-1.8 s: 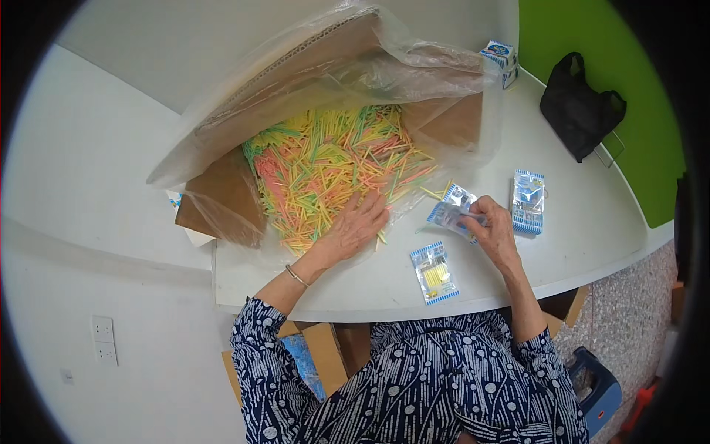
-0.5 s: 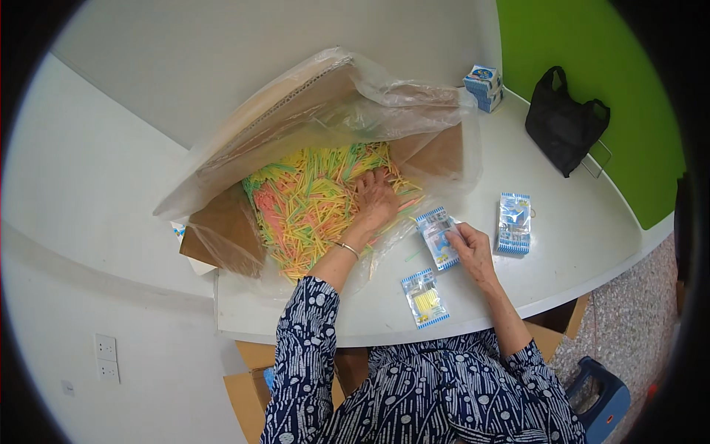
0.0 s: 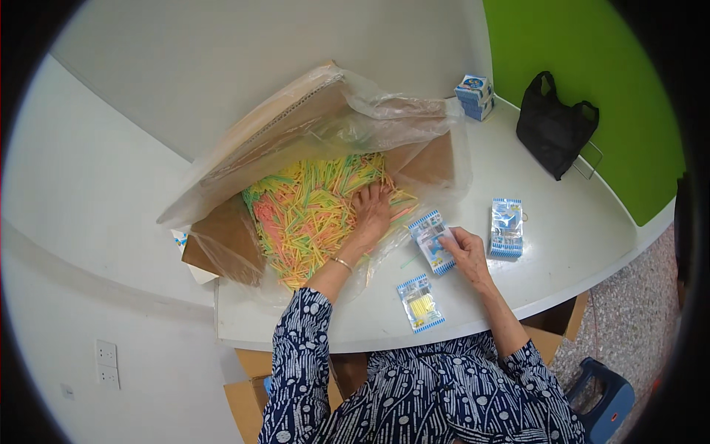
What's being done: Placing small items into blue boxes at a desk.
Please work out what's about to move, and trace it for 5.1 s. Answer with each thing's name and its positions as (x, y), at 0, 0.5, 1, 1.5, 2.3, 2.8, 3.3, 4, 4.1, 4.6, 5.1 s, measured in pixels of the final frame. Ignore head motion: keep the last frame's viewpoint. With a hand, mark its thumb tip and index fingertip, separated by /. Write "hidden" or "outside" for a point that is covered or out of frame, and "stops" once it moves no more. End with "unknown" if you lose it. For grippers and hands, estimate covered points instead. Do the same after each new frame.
blue and silver foil pouch: (433, 242) (418, 213) (404, 200) (406, 221) (411, 245) (420, 238) (422, 236) (426, 232) (424, 233) (416, 235) (418, 236)
bunch of yellow candy sticks: hidden (362, 194) (376, 210) (355, 212) (379, 219) (404, 212) (408, 209) (413, 204) (411, 205) (402, 209) hidden
left hand: (385, 203)/(381, 188) (365, 186)/(370, 190) (386, 202)/(387, 197) (337, 192)/(348, 193) (374, 203)/(386, 205) (355, 217)/(359, 209) (362, 233)/(369, 223) (374, 207)/(374, 200) (381, 205)/(379, 198) (387, 186)/(380, 168) (404, 209)/(407, 201)
right hand: (443, 239)/(440, 239) (427, 213)/(421, 210) (408, 203)/(402, 197) (411, 219)/(408, 220) (414, 244)/(408, 246) (424, 236)/(416, 237) (426, 234)/(418, 234) (431, 229)/(423, 229) unknown

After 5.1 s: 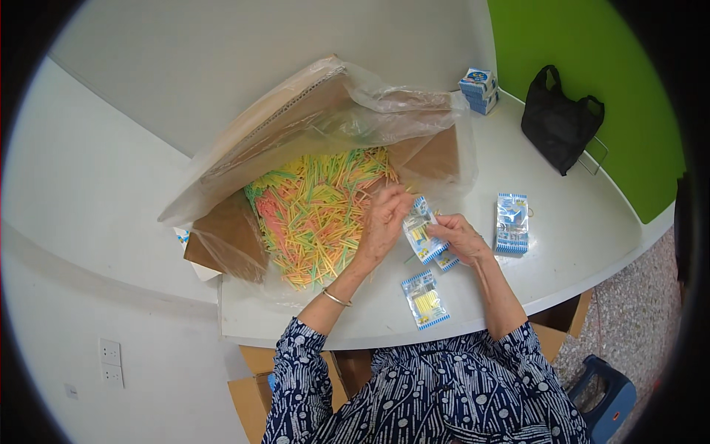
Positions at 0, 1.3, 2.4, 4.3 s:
blue and silver foil pouch: (423, 231) (419, 288) stops
blue and silver foil pouch: (446, 260) (438, 239) (431, 235) (424, 244)
left hand: (408, 203)/(411, 195) (403, 258)/(398, 238) (324, 219)/(320, 207) (404, 217)/(415, 213)
right hand: (428, 229)/(418, 228) (446, 239)/(457, 229) (437, 229)/(445, 230) (424, 238)/(420, 243)

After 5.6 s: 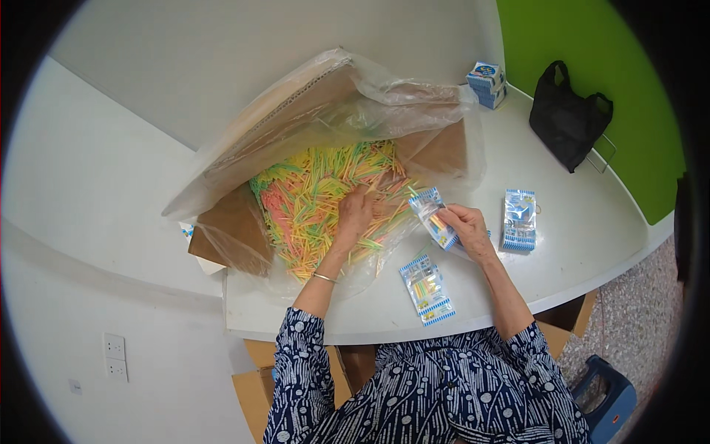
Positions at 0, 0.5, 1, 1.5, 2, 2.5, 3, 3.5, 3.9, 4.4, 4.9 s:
blue and silver foil pouch: (435, 218) (429, 227) (422, 231) (428, 224) (424, 237) (440, 228) (430, 230) (422, 245) (425, 249) (423, 286) (423, 286)
left hand: (371, 198)/(369, 190) (386, 213)/(380, 217) (405, 207)/(404, 198) (420, 209)/(419, 188) (426, 225)/(424, 202) (390, 227)/(391, 212) (359, 243)/(361, 236) (385, 190)/(385, 183) (415, 227)/(415, 223) (403, 249)/(396, 239) (320, 200)/(319, 185)
right hand: (442, 212)/(435, 217) (436, 221)/(429, 224) (429, 227)/(422, 226) (433, 223)/(424, 219) (424, 247)/(421, 247) (435, 235)/(429, 242) (427, 238)/(418, 243) (421, 250)/(419, 260) (420, 255)/(418, 263) (462, 236)/(472, 223) (465, 224)/(470, 211)

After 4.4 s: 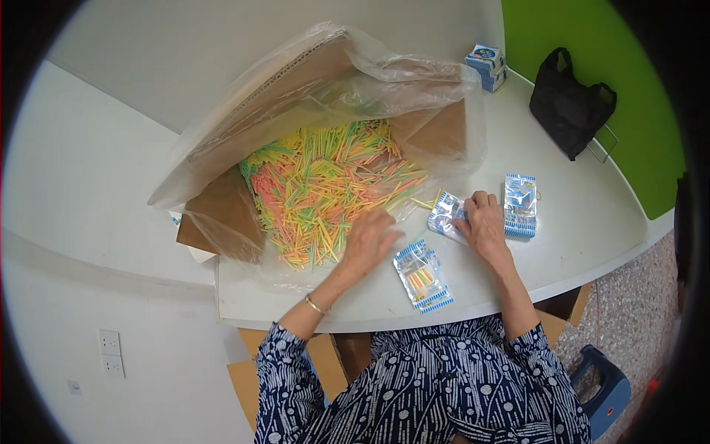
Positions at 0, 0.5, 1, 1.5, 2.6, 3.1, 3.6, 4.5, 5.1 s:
blue and silver foil pouch: (450, 216) (450, 215) (442, 218) (432, 221) (440, 207) (414, 173) (412, 164) (418, 216) (420, 226)
bunch of green and yellow candy sticks: hidden hidden hidden hidden (304, 143) (372, 176) (371, 178) (377, 185) (372, 185)
left hand: (398, 235)/(391, 224) (311, 183)/(310, 169) (325, 150)/(312, 149) (308, 153)/(305, 153) (315, 142)/(316, 146) (391, 176)/(398, 167) (384, 171)/(387, 162) (378, 172)/(395, 178) (373, 172)/(385, 175)
right hand: (460, 221)/(470, 209) (463, 209)/(469, 196) (442, 222)/(454, 223) (429, 222)/(443, 222) (437, 208)/(432, 206) (418, 169)/(411, 165) (415, 164)/(413, 158) (415, 207)/(415, 210) (418, 220)/(416, 223)

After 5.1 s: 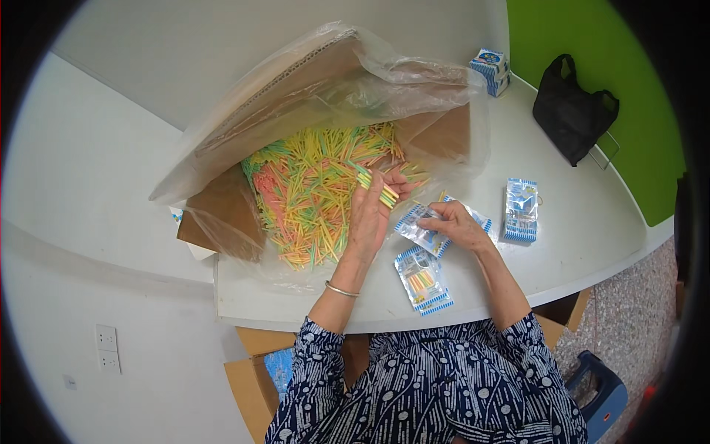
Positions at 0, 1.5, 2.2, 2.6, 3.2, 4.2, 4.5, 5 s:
blue and silver foil pouch: (423, 228) (418, 223) (430, 201) (424, 206) (411, 221) (409, 221) (419, 212) (420, 208)
bunch of green and yellow candy sticks: (376, 185) (396, 199) hidden hidden hidden hidden hidden hidden
left hand: (377, 172)/(389, 176) (404, 219)/(404, 195) (352, 217)/(351, 203) (365, 232)/(362, 225) (379, 171)/(366, 144) (392, 185)/(396, 186) (373, 191)/(380, 190) (364, 229)/(360, 231)
right hand: (421, 222)/(418, 225) (420, 218)/(410, 214) (428, 207)/(422, 210) (424, 212)/(419, 213) (412, 226)/(411, 234) (410, 226)/(403, 231) (420, 220)/(415, 224) (421, 212)/(417, 221)

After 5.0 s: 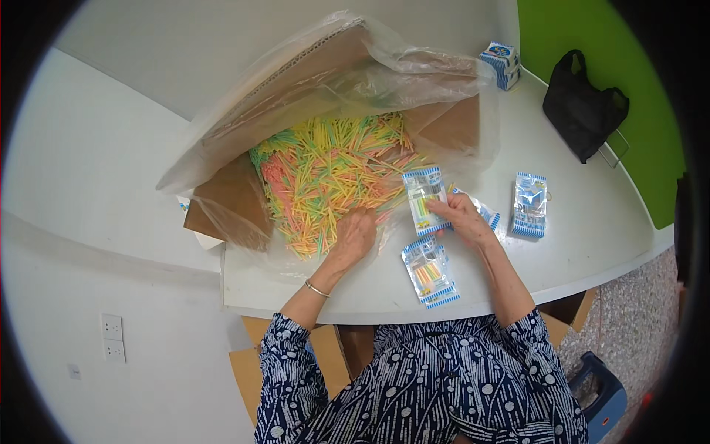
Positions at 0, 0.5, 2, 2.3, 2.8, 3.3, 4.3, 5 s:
blue and silver foil pouch: (427, 200) (416, 221) (424, 264) stops
blue and silver foil pouch: (481, 211) (481, 211) (442, 210) (425, 223) (404, 231) (411, 218) (422, 198) (382, 177)
bunch of pink and yellow candy sticks: hidden hidden hidden hidden hidden hidden (309, 172) (397, 216)
left hand: (371, 220)/(367, 222) (384, 169)/(373, 147) (430, 209)/(420, 188) (418, 214)/(416, 206) (387, 221)/(384, 207) (311, 201)/(312, 182) (305, 184)/(303, 182) (403, 197)/(411, 205)
right hand: (428, 204)/(424, 213) (419, 222)/(416, 233) (463, 207)/(467, 194) (440, 220)/(444, 211) (420, 227)/(428, 230) (429, 215)/(445, 224) (430, 200)/(428, 208) (396, 175)/(389, 177)

